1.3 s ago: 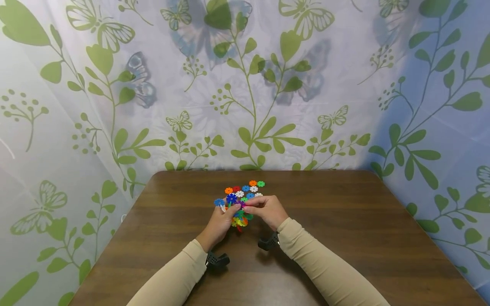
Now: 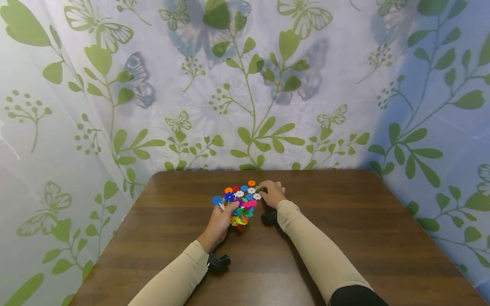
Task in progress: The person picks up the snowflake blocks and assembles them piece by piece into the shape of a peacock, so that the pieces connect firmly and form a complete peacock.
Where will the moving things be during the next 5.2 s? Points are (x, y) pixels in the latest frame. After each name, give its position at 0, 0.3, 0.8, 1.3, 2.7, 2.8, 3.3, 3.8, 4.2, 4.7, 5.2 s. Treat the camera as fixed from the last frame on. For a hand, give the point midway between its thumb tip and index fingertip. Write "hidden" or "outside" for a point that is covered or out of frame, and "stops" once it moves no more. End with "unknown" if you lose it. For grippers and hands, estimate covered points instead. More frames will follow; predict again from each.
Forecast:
green snowflake block: (260, 194) (260, 197) (258, 195) (245, 199) (245, 199) (244, 199) (246, 201) hidden hidden hidden hidden
white snowflake block: (257, 196) (257, 196) (257, 196) (257, 196) (262, 207) (264, 206) (256, 195) (249, 202) stops
right hand: (262, 192) (263, 197) (262, 193) (251, 198) (266, 209) (267, 208) (259, 195) (252, 202) stops

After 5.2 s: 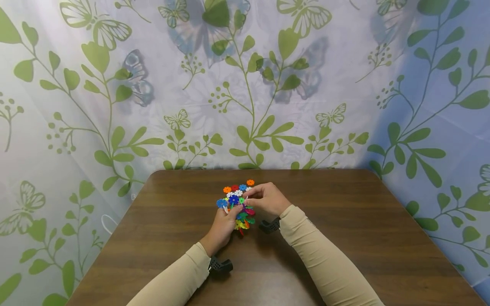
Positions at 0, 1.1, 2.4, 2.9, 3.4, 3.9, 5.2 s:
pink snowflake block: hidden hidden (255, 208) (255, 188) (246, 195) (244, 200) (240, 194)
left hand: (246, 204) (245, 201) (239, 198) (238, 196) (240, 197) (241, 198) (236, 195)
right hand: (247, 200) (247, 193) (258, 209) (257, 189) (247, 197) (247, 200) (248, 190)

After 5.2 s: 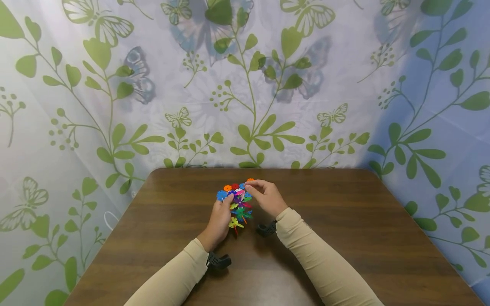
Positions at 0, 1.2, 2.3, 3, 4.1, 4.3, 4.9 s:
multicolored snowflake block assembly: (237, 209) (234, 209) (239, 211) (241, 211) (243, 213) (243, 213) (227, 203)
blue snowflake block: hidden (253, 195) (247, 194) (248, 195) (248, 199) (248, 197) (240, 220)
left hand: (237, 194) (233, 195) (244, 197) (246, 200) (247, 204) (246, 203) (218, 192)
right hand: (249, 189) (257, 196) (251, 195) (252, 196) (250, 200) (249, 197) (254, 200)

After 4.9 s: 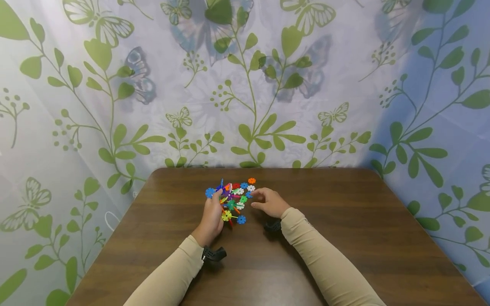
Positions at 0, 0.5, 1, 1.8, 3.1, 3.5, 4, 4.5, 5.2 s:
multicolored snowflake block assembly: (227, 203) (227, 203) (230, 202) (244, 216) (246, 219) (246, 218) (244, 216) (240, 209) (236, 203)
blue snowflake block: (241, 219) (241, 219) (245, 217) (250, 194) (251, 202) (250, 200) (247, 200) (240, 192) hidden
left hand: (219, 191) (223, 189) (229, 190) (250, 204) (252, 209) (251, 209) (248, 209) (235, 194) (227, 191)
right hand: (255, 200) (246, 218) (249, 216) (254, 194) (252, 201) (251, 201) (250, 199) (258, 189) (255, 186)

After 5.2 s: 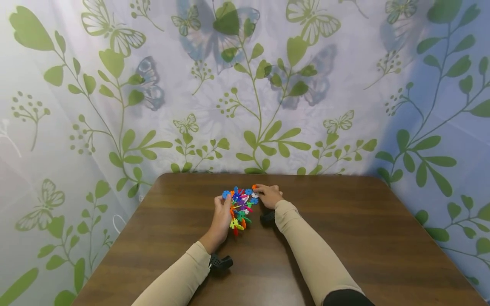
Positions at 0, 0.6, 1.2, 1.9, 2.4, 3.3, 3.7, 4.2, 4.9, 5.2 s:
multicolored snowflake block assembly: (240, 208) (241, 210) (241, 211) (245, 213) (246, 213) (246, 213) (241, 210) (241, 210) (248, 215) (248, 215)
white snowflake block: (254, 195) (259, 202) (262, 194) (247, 193) (247, 195) (247, 196) (239, 190) (240, 191) hidden hidden
blue snowflake block: (254, 201) (254, 201) (254, 201) (254, 201) (254, 201) (254, 201) (254, 201) (259, 210) (250, 192) (251, 194)
left hand: (232, 196) (234, 197) (235, 199) (242, 200) (242, 200) (242, 199) (234, 198) (235, 199) (246, 203) (248, 203)
right hand: (259, 192) (262, 202) (265, 191) (251, 193) (248, 195) (248, 193) (260, 201) (260, 212) (256, 192) (254, 194)

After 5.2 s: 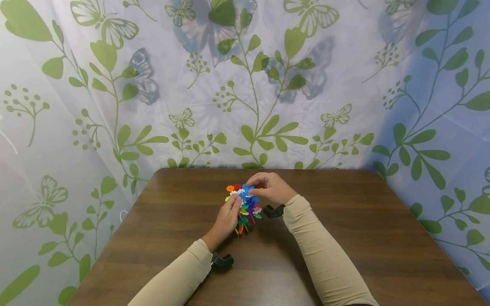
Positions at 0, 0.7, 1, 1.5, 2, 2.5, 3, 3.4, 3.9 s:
multicolored snowflake block assembly: (246, 211) (246, 211) (247, 211) (244, 206) (260, 207) (281, 202) (293, 200) stops
left hand: (246, 199) (247, 199) (246, 198) (235, 191) (258, 190) (278, 190) (292, 188) (297, 193) (293, 198)
right hand: (252, 189) (251, 192) (249, 191) (263, 190) (276, 202) (297, 199) (308, 198) stops

